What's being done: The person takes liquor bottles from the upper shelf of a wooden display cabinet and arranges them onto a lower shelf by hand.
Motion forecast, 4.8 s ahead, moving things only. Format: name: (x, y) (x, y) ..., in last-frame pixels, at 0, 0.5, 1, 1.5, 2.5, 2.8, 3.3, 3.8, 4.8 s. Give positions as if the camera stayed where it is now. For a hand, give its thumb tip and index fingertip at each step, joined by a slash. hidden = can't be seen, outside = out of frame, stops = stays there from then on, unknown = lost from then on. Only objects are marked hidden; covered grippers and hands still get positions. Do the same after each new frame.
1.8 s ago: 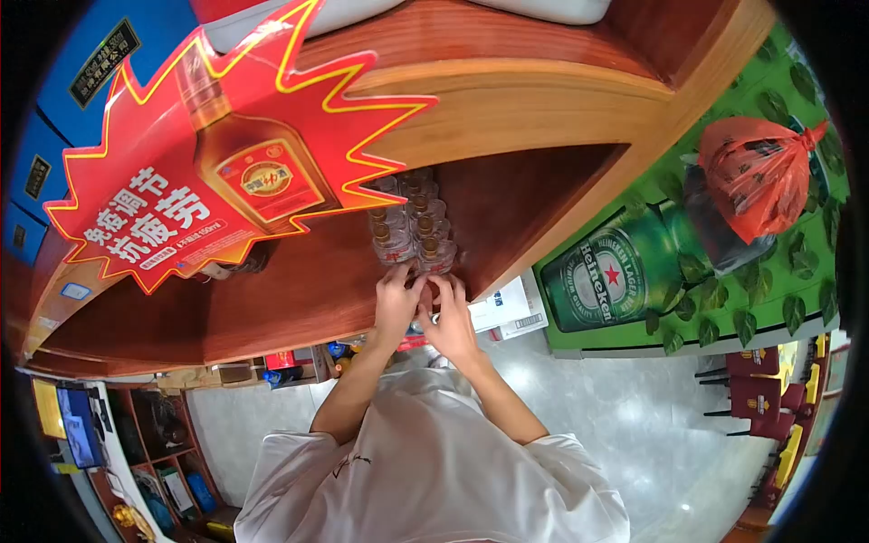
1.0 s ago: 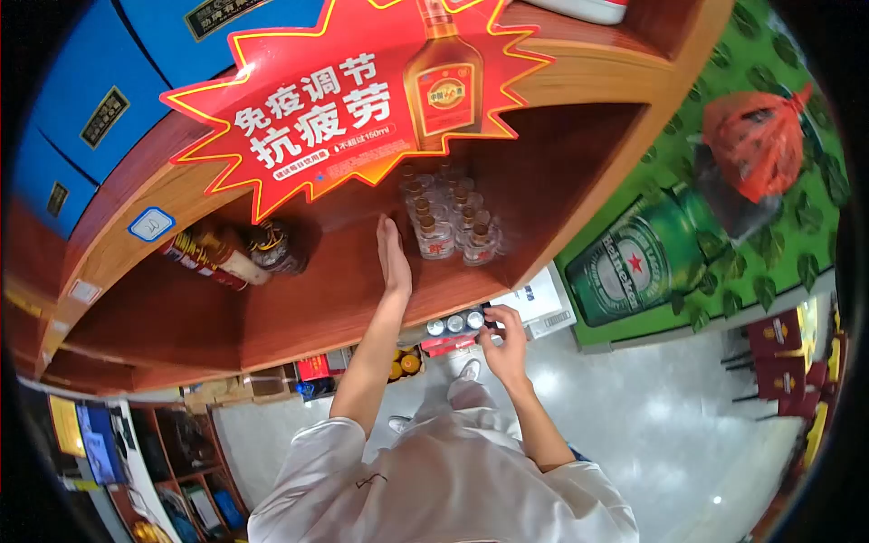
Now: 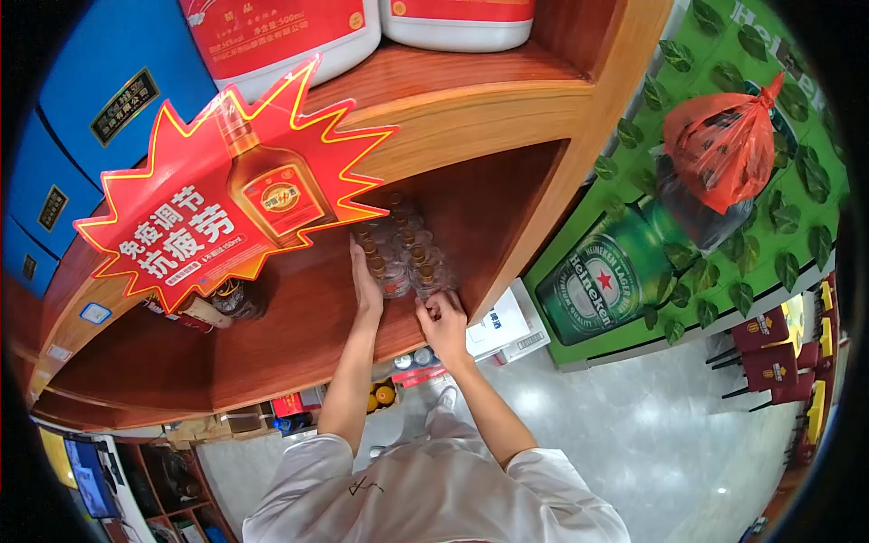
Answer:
left hand: (353, 246)/(360, 230) (359, 244)/(364, 233) (251, 411)/(257, 409) (237, 534)/(242, 532) (165, 529)/(171, 532) (185, 537)/(188, 539) (129, 483)/(133, 487) (94, 459)/(87, 445) unknown
right hand: (420, 300)/(431, 307) (419, 302)/(430, 307) (431, 333)/(435, 339) (239, 495)/(238, 489) (191, 461)/(201, 467) (194, 447)/(200, 449) (244, 498)/(253, 500) (105, 457)/(108, 454) unknown

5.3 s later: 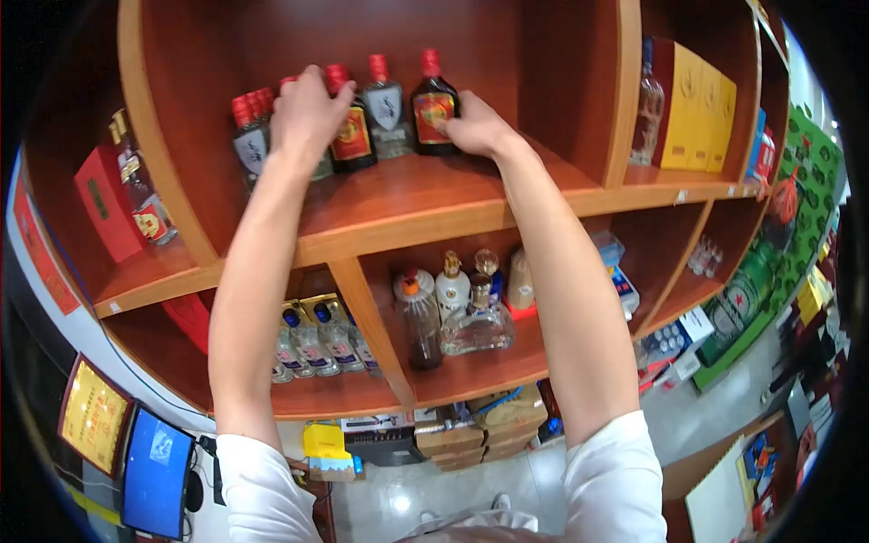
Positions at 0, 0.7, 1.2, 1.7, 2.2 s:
dark liquor bottle with red cap and red label: (434, 110) (444, 82) (459, 105) (469, 102) (463, 98)
dark liquor bottle with red cap and red label: (349, 129) (316, 127) (354, 129) (434, 113) (438, 102)
left hand: (349, 83)/(317, 79) (327, 87)/(305, 98) (395, 124)/(338, 83) (482, 126)/(429, 112) (480, 107)/(448, 107)
right hand: (430, 121)/(448, 108) (443, 132)/(488, 91) (467, 117)/(489, 87) (488, 115)/(497, 85) (481, 110)/(496, 77)

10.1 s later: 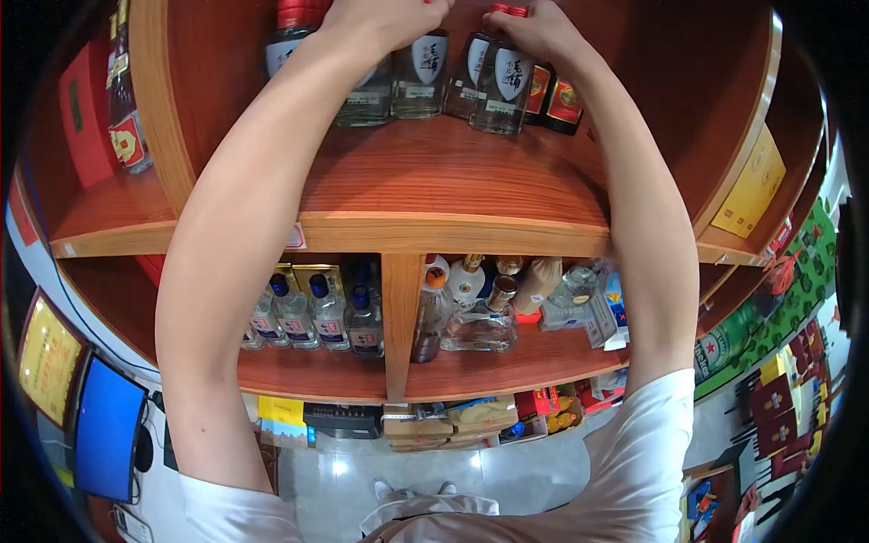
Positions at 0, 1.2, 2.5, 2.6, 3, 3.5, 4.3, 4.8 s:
clear flat liquor bottle with red cap: (502, 84) (507, 86) (556, 131) (649, 225) (678, 525) (667, 504) (709, 325) (689, 295)
clear flat liquor bottle with red cap: (468, 75) (462, 82) (451, 66) (438, 49) (588, 506) (660, 410) (671, 302) (664, 302)
clear flat liquor bottle with red cap: (421, 75) (443, 77) (443, 77) (443, 77) (443, 77) hidden hidden hidden
left hand: outside (506, 54)/(479, 34) (529, 55)/(509, 37) (542, 39)/(526, 18) (633, 520)/(641, 486) (678, 415)/(677, 402) (684, 308)/(680, 299) (675, 308)/(668, 301)
right hand: (489, 15)/(505, 29) (489, 27)/(504, 40) (616, 77)/(603, 87) (736, 184)/(716, 200) (678, 507)/(673, 517) (667, 490)/(665, 492) (707, 312)/(706, 320) (687, 285)/(686, 289)

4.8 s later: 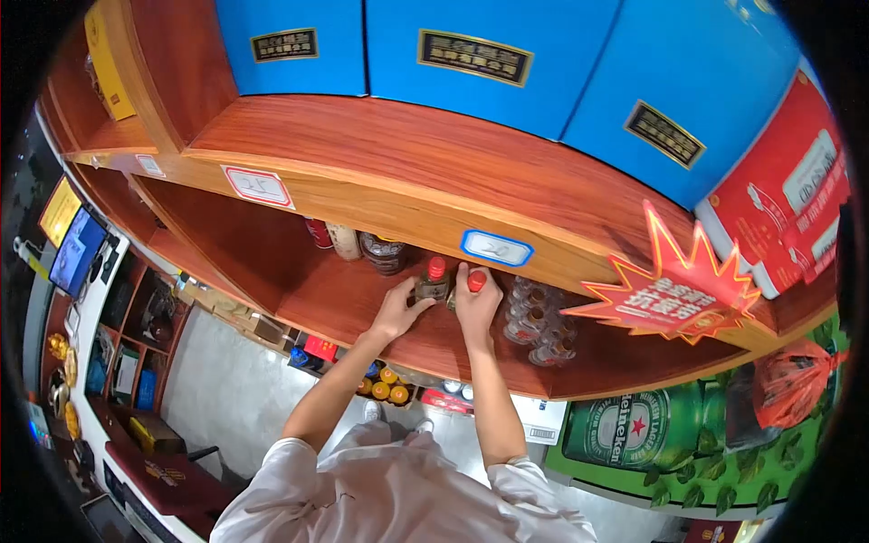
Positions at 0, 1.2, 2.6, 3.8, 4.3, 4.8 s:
clear flat liquor bottle with red cap: (466, 289) (465, 278) hidden (459, 248) stops
clear flat liquor bottle with red cap: (433, 282) (433, 273) hidden (430, 240) stops
left hand: (432, 300)/(426, 280) (424, 297)/(414, 300) (431, 295)/(429, 284) (296, 405)/(294, 408) (250, 493)/(253, 497) (201, 438)/(201, 440)
right hand: (464, 266)/(468, 276) (447, 294)/(480, 279) (444, 288)/(460, 280) (458, 281)/(461, 278) (359, 355)/(360, 350) (269, 400)/(271, 404)

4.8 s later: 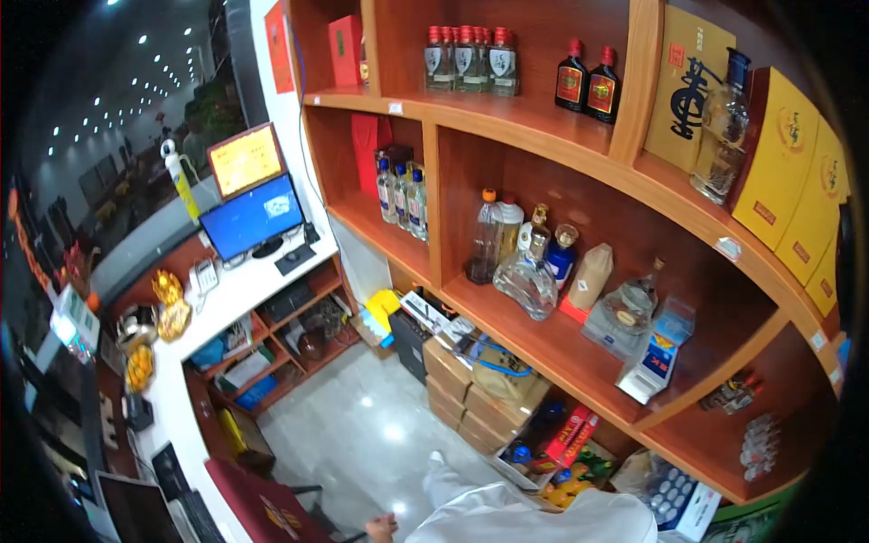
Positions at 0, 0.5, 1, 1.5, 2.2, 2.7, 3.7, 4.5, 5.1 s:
clear flat liquor bottle with red cap: (502, 64) (502, 64) (502, 64) (502, 65) (353, 125) (337, 206) (368, 280) (580, 535) (705, 492)
clear flat liquor bottle with red cap: (467, 64) (467, 64) (467, 64) (467, 64) (467, 64) (466, 72) (437, 395) outside outside
left hand: (389, 512)/(387, 514) (346, 445)/(343, 447) (363, 339)/(364, 337) (332, 354)/(333, 359) (336, 170)/(362, 147) (325, 204)/(340, 196) (345, 289)/(375, 290) outside (712, 508)/(710, 502)
right hand: (519, 497)/(520, 501) (433, 362)/(432, 365) (400, 86)/(407, 74) (485, 44)/(524, 45) (334, 96)/(355, 96) (416, 47)/(445, 36) (425, 377)/(447, 355) outside (701, 541)/(702, 538)

